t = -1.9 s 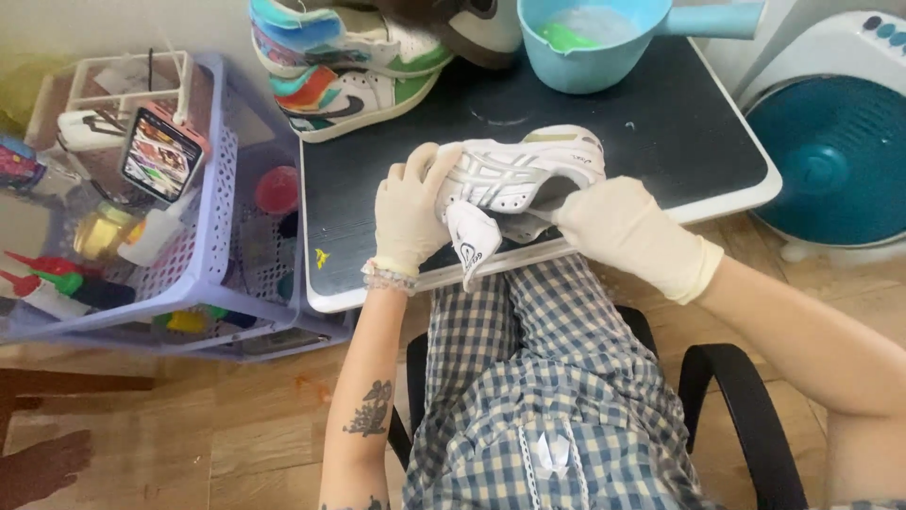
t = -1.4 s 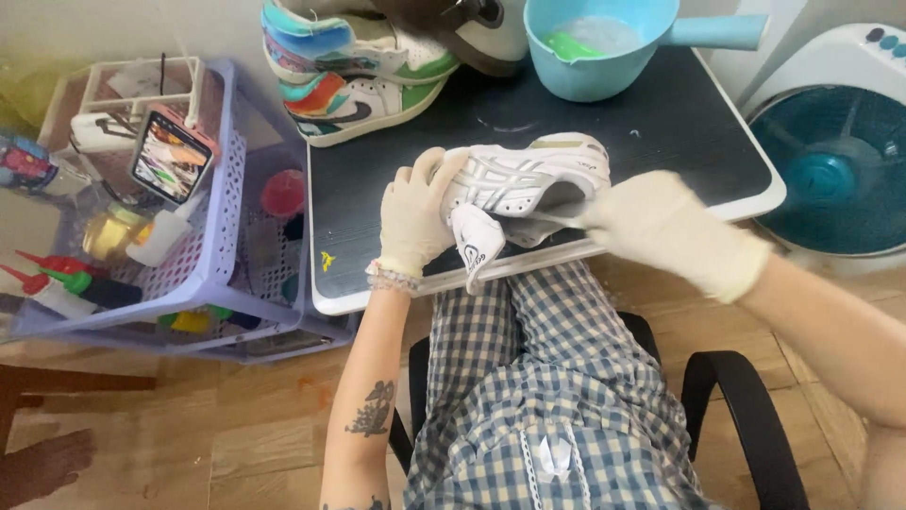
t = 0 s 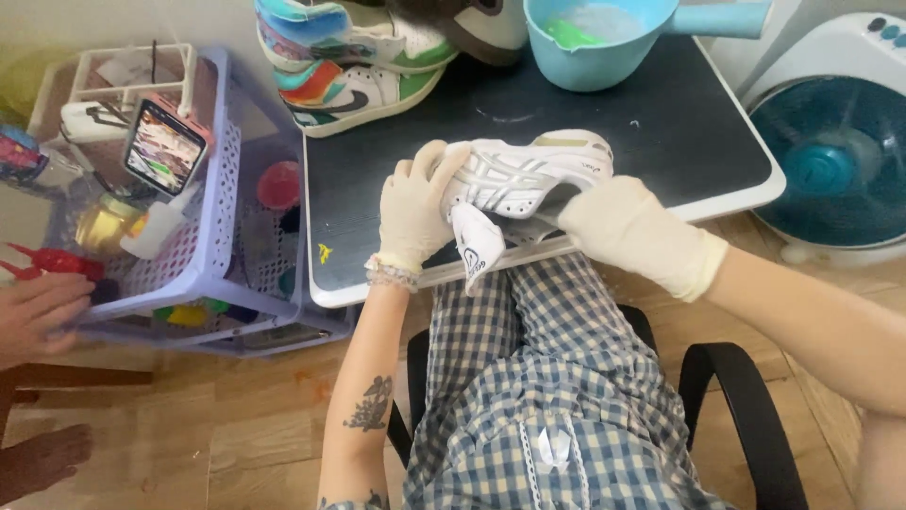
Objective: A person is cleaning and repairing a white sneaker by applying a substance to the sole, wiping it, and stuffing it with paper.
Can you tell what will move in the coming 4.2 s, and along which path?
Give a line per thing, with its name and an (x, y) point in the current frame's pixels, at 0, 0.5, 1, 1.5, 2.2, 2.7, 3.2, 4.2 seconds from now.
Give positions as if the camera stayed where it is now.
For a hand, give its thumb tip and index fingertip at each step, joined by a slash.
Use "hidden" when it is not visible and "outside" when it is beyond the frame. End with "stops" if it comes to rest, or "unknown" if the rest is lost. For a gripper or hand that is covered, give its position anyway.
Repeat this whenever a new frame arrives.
white toothbrush: (552, 221) (574, 220) (559, 209) (552, 221) (545, 239) (559, 245) (561, 254) (550, 228)
right hand: (573, 236)/(578, 233) (600, 234)/(619, 234) (586, 217)/(595, 227) (572, 238)/(583, 241) (560, 244)/(571, 246) (573, 269)/(589, 263) (581, 277)/(591, 277) (567, 239)/(580, 243)

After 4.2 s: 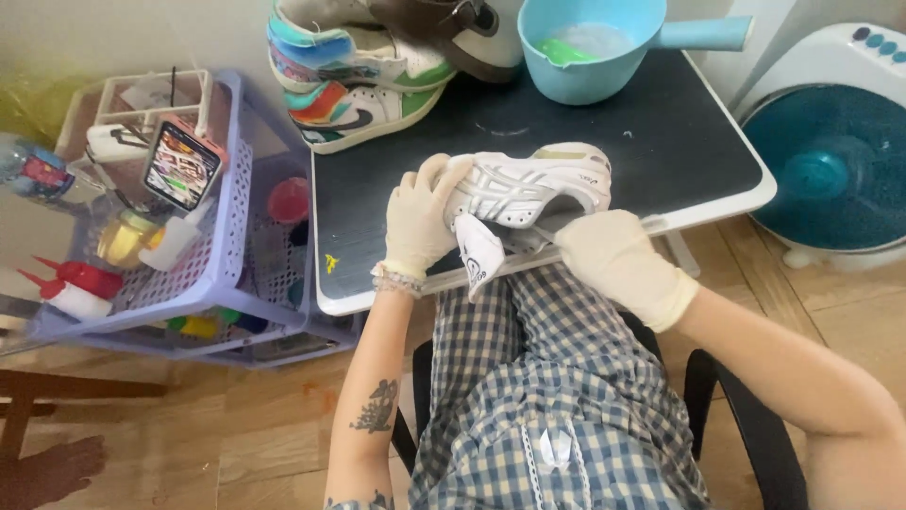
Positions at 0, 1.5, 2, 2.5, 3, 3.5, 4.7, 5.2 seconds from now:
white toothbrush: (548, 235) (547, 229) (551, 223) (555, 217) (584, 236) (564, 252) (561, 272) (563, 261)
right hand: (565, 245)/(578, 249) (569, 245)/(583, 250) (565, 226)/(573, 233) (580, 230)/(582, 231) (607, 245)/(613, 249) (579, 278)/(594, 278) (567, 296)/(573, 294) (573, 280)/(575, 269)

